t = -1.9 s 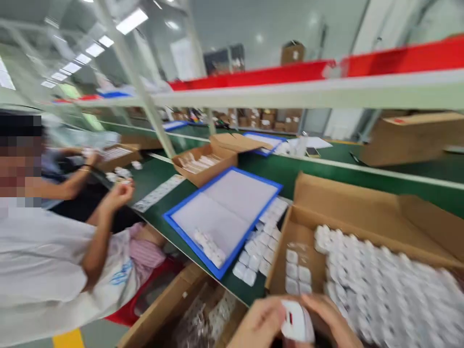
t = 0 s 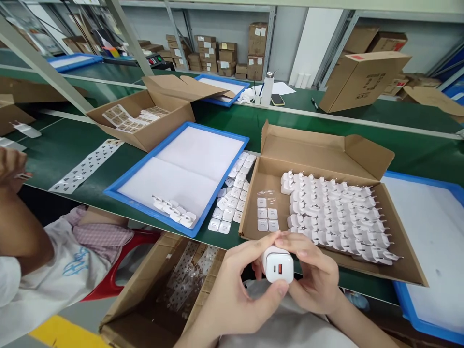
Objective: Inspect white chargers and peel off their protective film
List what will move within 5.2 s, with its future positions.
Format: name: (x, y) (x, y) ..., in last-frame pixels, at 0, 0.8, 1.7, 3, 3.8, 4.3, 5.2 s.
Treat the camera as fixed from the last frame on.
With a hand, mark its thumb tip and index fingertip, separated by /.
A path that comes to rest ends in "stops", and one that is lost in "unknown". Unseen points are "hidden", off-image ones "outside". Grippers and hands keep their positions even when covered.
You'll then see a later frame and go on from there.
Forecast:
white USB charger: (278, 266) (264, 269) hidden (296, 195) stops
white USB charger: (188, 220) (188, 220) (187, 226) (295, 265) (293, 252) (289, 255) (279, 252)
left hand: (290, 285)/(284, 232) (229, 269)/(257, 228) (184, 233)/(191, 226) (300, 286)/(302, 240) (301, 268)/(303, 241) (300, 268)/(301, 250) (290, 259)/(291, 255)
right hand: (290, 272)/(297, 253) (284, 276)/(262, 252) (236, 191)/(238, 193) (313, 276)/(308, 253) (316, 264)/(313, 265) (307, 263)/(310, 272) (298, 256)/(304, 276)

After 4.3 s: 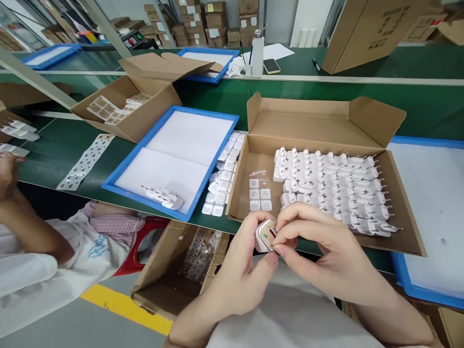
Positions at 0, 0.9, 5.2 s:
white USB charger: (266, 236) (252, 238) hidden
left hand: (274, 249)/(278, 231) (263, 241)/(267, 236) unknown
right hand: (279, 244)/(277, 254) (267, 238)/(268, 258) unknown

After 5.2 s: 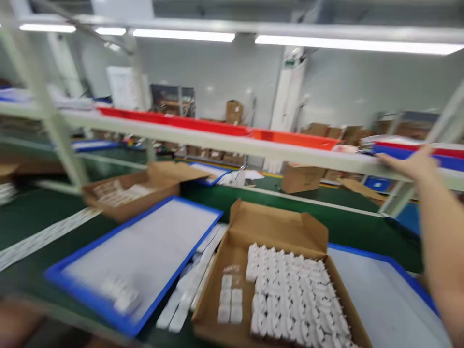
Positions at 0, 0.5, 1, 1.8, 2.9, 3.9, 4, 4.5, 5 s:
white USB charger: hidden outside outside (211, 318) (211, 325) (218, 324) (216, 329) (231, 334) (240, 333)
clear plastic sheet of white faceplates: (231, 295) (231, 295) (230, 310) (235, 278) (237, 296) (236, 305) stops
white charger faceplate: hidden hidden hidden (244, 279) (304, 277) (264, 316) (261, 317) (271, 315) (265, 333)

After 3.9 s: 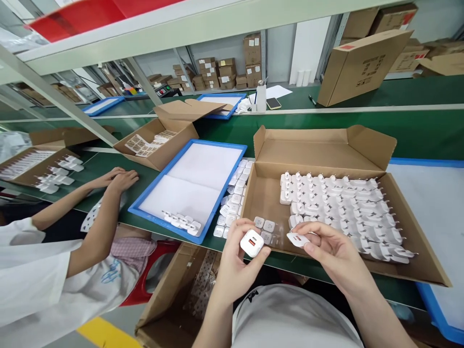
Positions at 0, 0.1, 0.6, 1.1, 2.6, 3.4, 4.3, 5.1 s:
white USB charger: (252, 244) (249, 247) (264, 254) (273, 258) (280, 274) (279, 275) (275, 272) (273, 271)
white charger faceplate: (297, 239) (295, 240) (306, 241) (302, 261) (281, 276) (280, 278) (275, 272) (274, 271)
left hand: (266, 245)/(260, 238) (272, 248)/(260, 242) (283, 265)/(270, 248) (282, 277)/(286, 249) (252, 269)/(295, 272) (253, 272)/(295, 272) (258, 257)/(292, 270) (280, 263)/(288, 266)
right hand: (301, 242)/(299, 235) (298, 244)/(297, 238) (311, 245)/(309, 240) (309, 271)/(303, 263) (291, 287)/(281, 286) (291, 285)/(280, 288) (285, 286)/(294, 245) (281, 286)/(289, 248)

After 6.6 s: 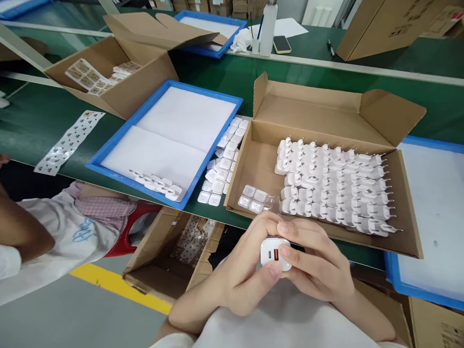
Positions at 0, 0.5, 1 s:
white USB charger: (276, 253) (274, 253) (267, 249)
white charger faceplate: (276, 254) (274, 254) (267, 250)
left hand: (289, 273)/(296, 250) (286, 274)/(294, 250) (276, 264)/(284, 247)
right hand: (281, 267)/(274, 252) (277, 265)/(268, 244) (275, 254)/(264, 239)

